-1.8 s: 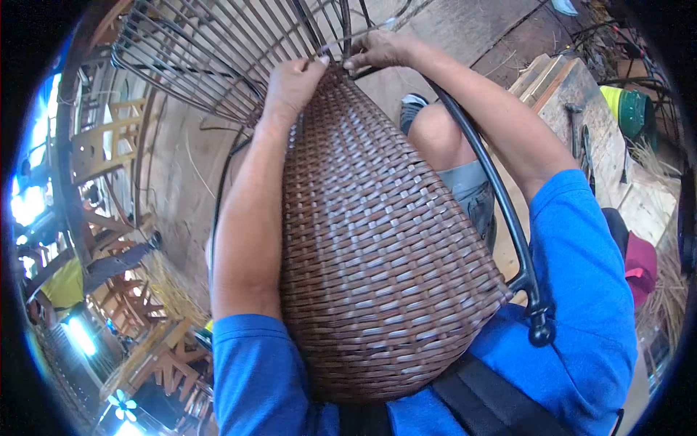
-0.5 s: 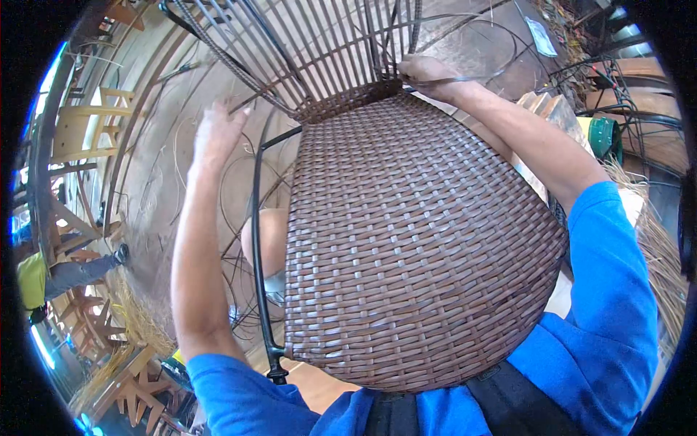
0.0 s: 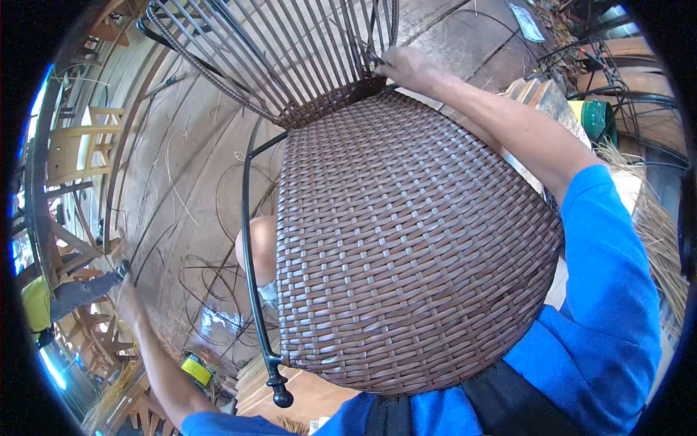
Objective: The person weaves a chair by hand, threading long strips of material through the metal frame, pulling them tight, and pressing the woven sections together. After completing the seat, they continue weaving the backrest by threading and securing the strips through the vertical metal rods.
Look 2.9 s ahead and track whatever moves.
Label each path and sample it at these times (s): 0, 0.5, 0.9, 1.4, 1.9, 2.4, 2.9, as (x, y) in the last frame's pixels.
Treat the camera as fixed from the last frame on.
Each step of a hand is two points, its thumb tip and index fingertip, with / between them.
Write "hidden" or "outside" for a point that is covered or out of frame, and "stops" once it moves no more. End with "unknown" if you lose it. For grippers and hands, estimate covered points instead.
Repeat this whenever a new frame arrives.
brown woven chair with black metal frame: (376, 174) (374, 179) (380, 180) (374, 182) (381, 178) (375, 194) (378, 207)
long brown weaving strip: (180, 180) (229, 129) (262, 111) (258, 131) (248, 126) (262, 130) (261, 136)
left hand: (129, 271)/(129, 280) (196, 163)/(175, 152) (238, 99)/(227, 110) (242, 142)/(236, 157) (226, 137)/(236, 127) (244, 122)/(248, 147) (238, 120)/(245, 147)
right hand: (375, 71)/(389, 69) (373, 67)/(381, 62) (380, 66)/(381, 59) (379, 55)/(380, 48) (375, 65)/(357, 64) (362, 85)/(337, 73) (353, 86)/(347, 82)

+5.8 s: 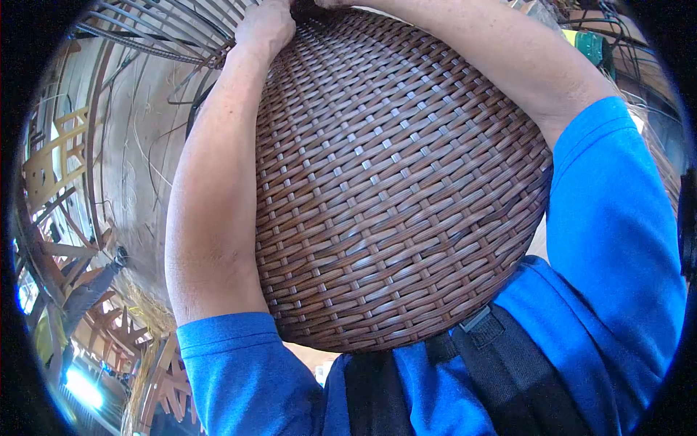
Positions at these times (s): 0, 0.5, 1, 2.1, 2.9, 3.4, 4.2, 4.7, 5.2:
brown woven chair with black metal frame: (370, 142) (364, 141) (345, 112) (330, 143) (345, 151) (317, 124) (265, 59) outside hidden
long brown weaving strip: (207, 72) (271, 11) outside (199, 66) (211, 64) (195, 75) (163, 50) (209, 27) (279, 8)
left hand: (280, 15)/(286, 3) (274, 14)/(274, 12) (282, 17)/(295, 2) (196, 71)/(193, 60) (207, 69)/(206, 68) (179, 78)/(175, 77) (138, 33)/(151, 34) unknown
right hand: outside outside outside (231, 47)/(220, 47) (226, 52)/(229, 51) (261, 77)/(241, 70) (529, 290)/(506, 289) unknown

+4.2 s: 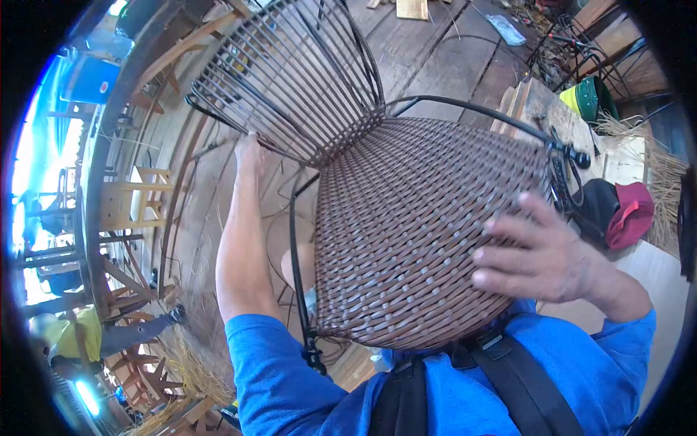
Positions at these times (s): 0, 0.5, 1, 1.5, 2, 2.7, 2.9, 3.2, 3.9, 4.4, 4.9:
brown woven chair with black metal frame: (376, 180) (351, 104) (336, 64) (340, 18) (327, 12) (342, 22) (343, 21) (340, 20) stops
long brown weaving strip: (272, 150) (311, 144) (359, 138) (369, 100) (352, 79) (358, 49) (358, 51) (360, 45) (365, 63) (347, 68) (363, 100)

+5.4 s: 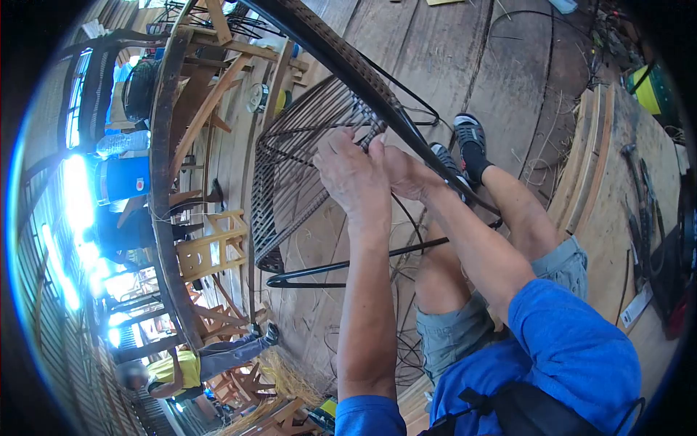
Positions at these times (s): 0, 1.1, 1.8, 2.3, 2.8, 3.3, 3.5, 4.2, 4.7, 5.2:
brown woven chair with black metal frame: (338, 109) (338, 114) (349, 121) (350, 116) (348, 116) (348, 119) (340, 122) (378, 139) (373, 133) (377, 122)
long brown weaving strip: (405, 213) (396, 156) (403, 172) (410, 167) (398, 156) (408, 196) (408, 201) (414, 221) (430, 168) (417, 170)
left hand: (375, 145)/(348, 135) (385, 159)/(352, 143) (449, 276)/(438, 267) (383, 167)/(375, 154) (383, 151)/(379, 138) (384, 154)/(380, 136) (384, 168)/(377, 146) (352, 234)/(341, 222) (357, 231)/(344, 217) (387, 199)/(375, 180)
right hand: (360, 162)/(365, 166) (388, 159)/(388, 178) (403, 176)/(384, 190) (441, 192)/(426, 209) (413, 176)/(405, 181) (413, 143)/(410, 149) (409, 140)/(405, 149) (421, 155)/(421, 166) (430, 155)/(430, 165) (429, 156)/(429, 165)

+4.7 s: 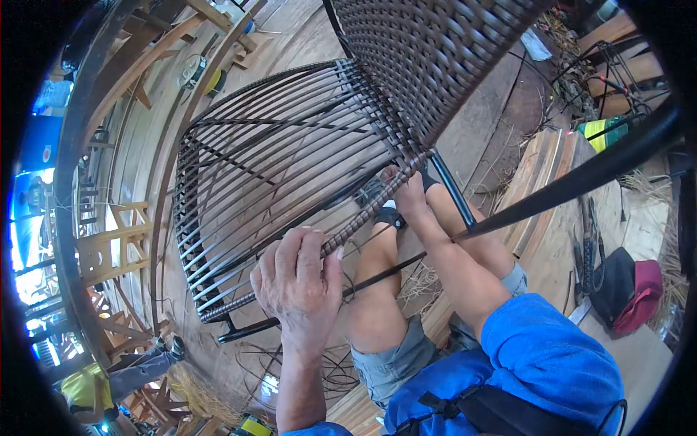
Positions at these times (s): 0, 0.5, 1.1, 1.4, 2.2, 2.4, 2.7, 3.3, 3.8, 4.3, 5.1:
brown woven chair with black metal frame: (370, 125) (375, 114) (369, 121) (369, 121) (369, 121) (369, 121) (369, 121) (368, 121) (375, 117) (391, 130) (411, 227)
long brown weaving strip: (383, 180) (386, 180) (359, 215) (357, 205) (404, 191) (409, 210) (453, 248) (325, 153) (305, 184) (429, 201) (431, 270)
left hand: (329, 254)/(318, 234) (381, 215)/(374, 187) (428, 276)/(422, 255) (439, 249)/(432, 216) (323, 247)/(323, 210) (374, 239)/(374, 202) (410, 219)/(418, 192) (303, 139)/(313, 144) (244, 178)/(236, 163) (401, 243)/(401, 220) (427, 282)/(424, 265)
right hand: (395, 166)/(385, 177) (398, 167)/(388, 177) (399, 171)/(390, 184) (396, 172)/(389, 186) (402, 198)/(396, 213) (418, 229)/(408, 257) (481, 301)/(453, 322) (403, 179)/(384, 183) (408, 177)/(394, 180) (436, 201)/(425, 217) (440, 242)/(425, 255)

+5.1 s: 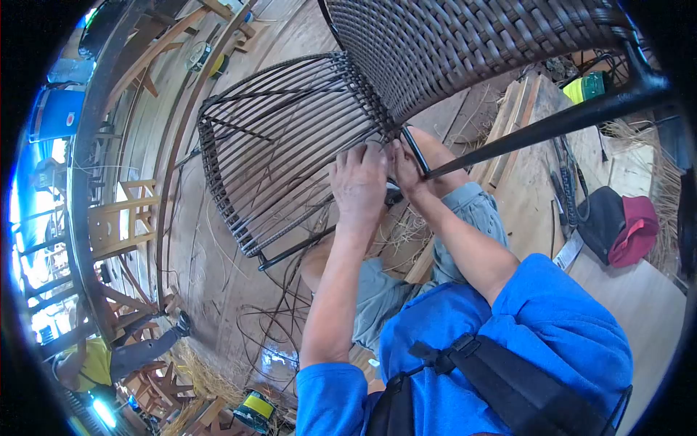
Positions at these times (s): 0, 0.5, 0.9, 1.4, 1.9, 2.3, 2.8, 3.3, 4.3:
long brown weaving strip: (390, 158) (387, 151) (390, 148) (389, 147) (363, 217) (360, 218) (360, 214) (384, 148) (385, 144)
left hand: (385, 164)/(379, 148) (272, 171)/(268, 155) (328, 82)/(349, 97) (321, 78)/(349, 98) (315, 85)/(352, 99) (319, 88)/(351, 99) (354, 120)/(353, 118) (381, 149)/(366, 139) (388, 142)/(371, 137)
right hand: (396, 136)/(387, 153) (395, 148)/(393, 167) (398, 156)/(391, 176) (392, 157)/(390, 177) (389, 142)/(380, 163) (379, 145)/(375, 161) (383, 137)/(373, 154) (379, 143)/(366, 148) (379, 149)/(365, 150)

